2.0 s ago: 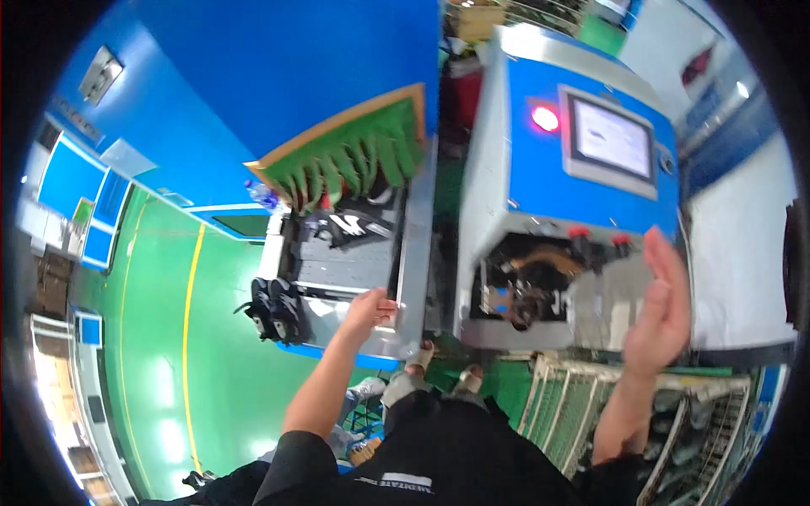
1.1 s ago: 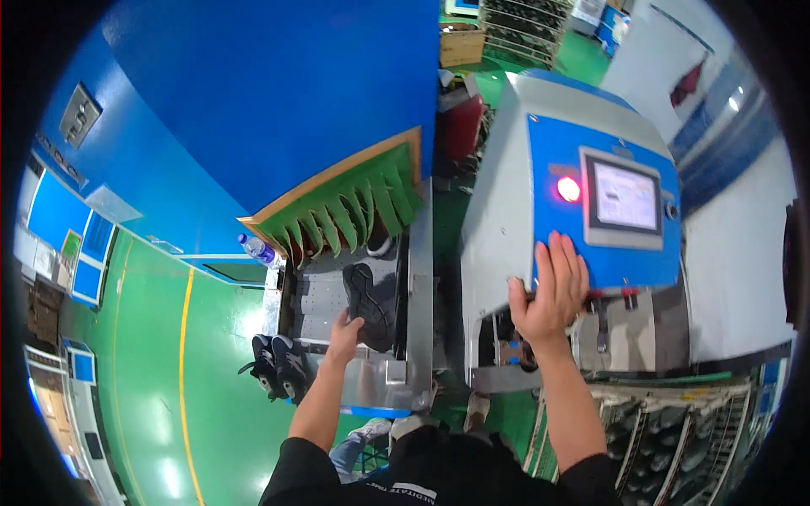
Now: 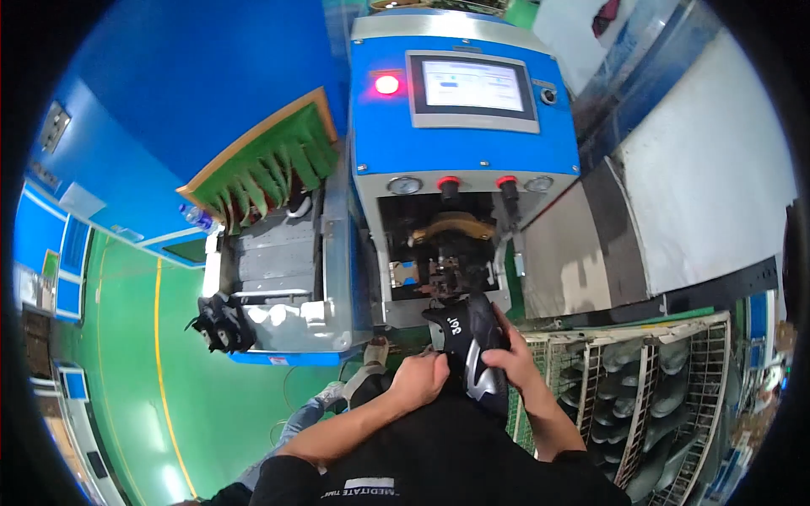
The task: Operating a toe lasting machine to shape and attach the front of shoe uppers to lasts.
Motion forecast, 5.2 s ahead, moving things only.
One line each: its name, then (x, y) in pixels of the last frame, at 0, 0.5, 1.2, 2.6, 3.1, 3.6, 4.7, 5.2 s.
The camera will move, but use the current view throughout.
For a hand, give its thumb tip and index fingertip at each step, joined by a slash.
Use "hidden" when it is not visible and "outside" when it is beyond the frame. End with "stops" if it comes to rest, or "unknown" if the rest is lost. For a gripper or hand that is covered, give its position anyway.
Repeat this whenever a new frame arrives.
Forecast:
black sneaker with white stripes: (473, 349) (492, 308) (463, 283) (374, 362) (410, 376) (317, 331) (253, 327) (253, 327)
green shoe last: hidden hidden hidden (457, 297) (531, 407) hidden hidden hidden
left hand: (447, 358)/(439, 364) (414, 356)/(408, 363) (390, 333)/(387, 337) (371, 370)/(358, 350) (391, 378)/(387, 356) (268, 337)/(286, 323) (256, 343)/(266, 343) (304, 358)/(305, 361)
right hand: (483, 357)/(492, 304) (492, 303)/(513, 259) (456, 265)/(475, 220) (453, 339)/(465, 313) (509, 432)/(537, 427) (562, 394)/(571, 394) (475, 376)/(475, 368) (488, 374)/(490, 369)

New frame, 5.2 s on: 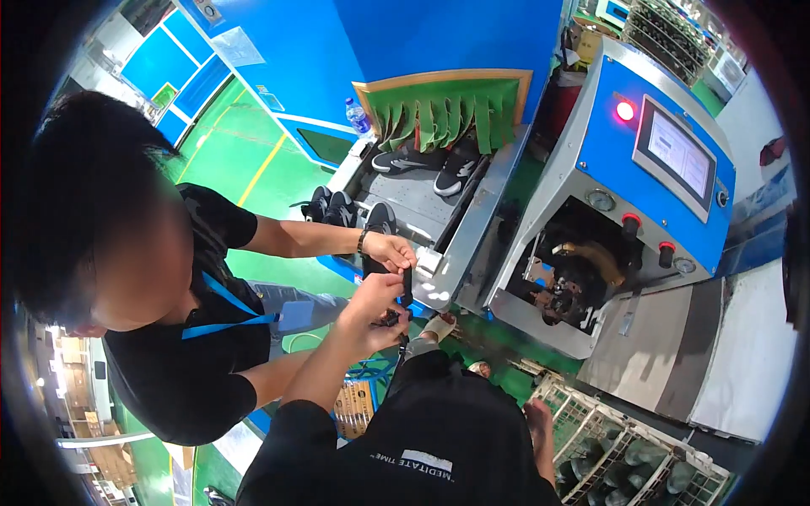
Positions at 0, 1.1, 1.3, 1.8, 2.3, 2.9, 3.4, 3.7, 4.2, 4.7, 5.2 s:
left hand: (401, 293)/(399, 296) (411, 275)/(405, 275) (391, 268)/(393, 277) (380, 278)/(380, 287) (420, 271)/(417, 281) (426, 276)/(424, 277) (432, 305)/(425, 290) (432, 327)/(426, 323) (402, 196)/(396, 186) (422, 175)/(417, 153) (403, 183)/(387, 163)
right hand: (525, 404)/(528, 400) (508, 395)/(513, 388) (535, 417)/(532, 420) (537, 371)/(546, 360) (446, 343)/(444, 322) (406, 341)/(400, 342) (413, 326)/(416, 348) (429, 311)/(425, 333) (613, 217)/(622, 196) (592, 192)/(618, 171) (535, 209)/(577, 177)

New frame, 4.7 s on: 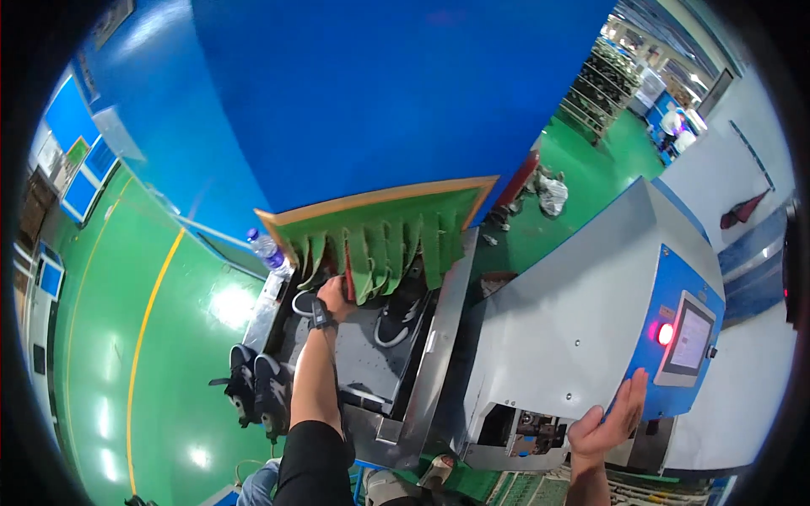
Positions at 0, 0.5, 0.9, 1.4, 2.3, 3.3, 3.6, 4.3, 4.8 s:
black sneaker with white stripes: (316, 297) (364, 367) (537, 505) outside (555, 453) (565, 499) (579, 476) (557, 457) (557, 499)
green shoe last: hidden (314, 363) (493, 467) (553, 475) hidden (550, 464) (553, 460) (561, 452) (566, 446)
left hand: (354, 305)/(344, 276) (359, 398)/(327, 361) outside/(488, 476) outside (491, 456)/(491, 460) (517, 505)/(512, 497) (525, 479)/(525, 473) (477, 456)/(479, 456) (519, 481)/(519, 489)
right hand: (600, 406)/(630, 378) (541, 444)/(596, 418) (538, 498)/(526, 458) (570, 496)/(572, 470) (545, 443)/(589, 416) (563, 491)/(581, 460) (572, 470)/(609, 433) (555, 436)/(592, 405) outside/(564, 490)

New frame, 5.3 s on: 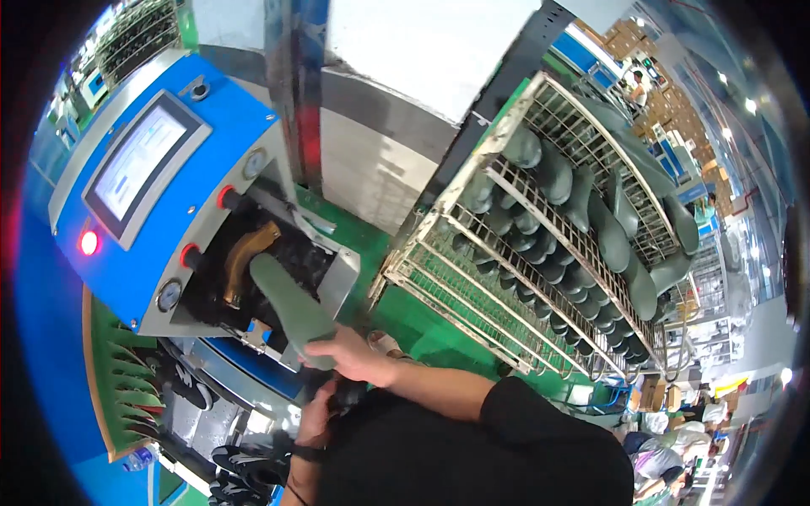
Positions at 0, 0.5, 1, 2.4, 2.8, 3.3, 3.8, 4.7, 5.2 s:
black sneaker with white stripes: (335, 387) (325, 372) (341, 394) (285, 434) (277, 440) (255, 443) (251, 449) stops
black sneaker with white stripes: (184, 382) (184, 382) (184, 382) (184, 382) (184, 382) (184, 382) (176, 365) (278, 334) (379, 302)
green shoe last: (294, 307) (470, 306) (446, 306) hidden hidden hidden hidden hidden hidden
green shoe last: hidden hidden hidden hidden hidden (124, 394) (149, 368) (214, 347) (302, 317)
left hand: (328, 383)/(334, 378) (324, 376)/(321, 367) (343, 391)/(339, 381) (325, 465)/(319, 471) (319, 469)/(312, 476) (257, 470)/(262, 476) (190, 363)/(180, 376) (283, 364)/(274, 369) (340, 366)/(348, 375)
right hand: (312, 344)/(303, 326) (466, 349)/(481, 320) (456, 334)/(465, 316) (351, 312)/(355, 314) (388, 304)/(395, 307) (245, 311)/(228, 300) (168, 311)/(151, 269) (294, 362)/(251, 279) (376, 292)/(355, 263)

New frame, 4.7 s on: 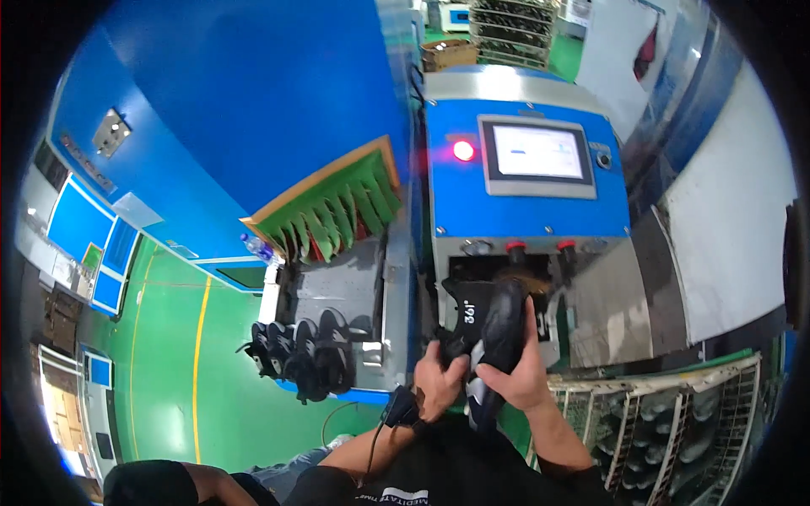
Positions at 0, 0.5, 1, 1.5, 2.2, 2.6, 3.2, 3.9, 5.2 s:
black sneaker with white stripes: (491, 344) (544, 398) (531, 345) (524, 338) (489, 396) (443, 403) (408, 405) (434, 389) (443, 396)
green shoe last: (438, 295) (523, 356) hidden hidden (532, 325) (524, 341) (577, 441) hidden hidden
left hand: (464, 358)/(449, 352) (473, 399)/(465, 408) (453, 405)/(450, 404) (447, 380)/(444, 385) (463, 368)/(486, 390) (446, 397)/(450, 392) (398, 392)/(392, 392) (419, 375)/(421, 378) (438, 399)/(435, 396)
right hand: (483, 369)/(525, 302) (552, 391)/(559, 360) (516, 335)/(536, 288) (511, 319)/(534, 279) (476, 437)/(486, 400) (486, 361)/(497, 344) (547, 439)/(551, 451) (546, 473)/(542, 473) (626, 496)/(621, 490)

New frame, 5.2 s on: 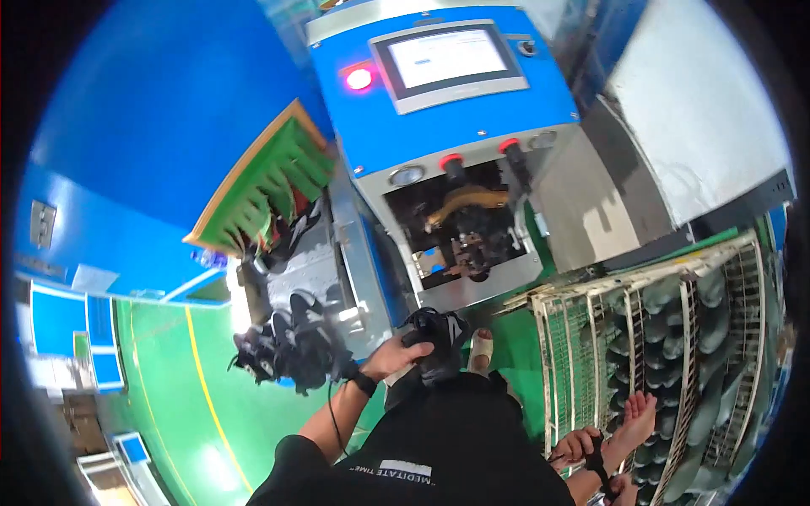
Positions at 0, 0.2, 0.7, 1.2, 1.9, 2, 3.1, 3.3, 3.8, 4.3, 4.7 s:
black sneaker with white stripes: (434, 342) (403, 351) (342, 320) stops
black sneaker with white stripes: hidden hidden hidden (257, 263) (263, 260) (259, 259) (479, 343) (514, 348) (513, 267) (481, 253) (484, 253)
left hand: (429, 348)/(426, 345) (379, 369)/(376, 359) (360, 360)/(348, 355) (288, 319)/(296, 322) (277, 265)/(268, 273) (272, 265)/(267, 273) (471, 357)/(461, 328) (486, 362)/(481, 360) (452, 318)/(456, 328) (447, 295)/(452, 301) (452, 306)/(461, 314)
right hand: (655, 397)/(648, 391) (639, 381)/(635, 376) (607, 356)/(604, 353) (477, 185)/(478, 138) (412, 172)/(400, 115) (407, 173)/(396, 116) (500, 331)/(477, 307) (527, 328)/(507, 334) (517, 270)/(530, 217) (479, 240)/(487, 195) (481, 247)/(499, 200)

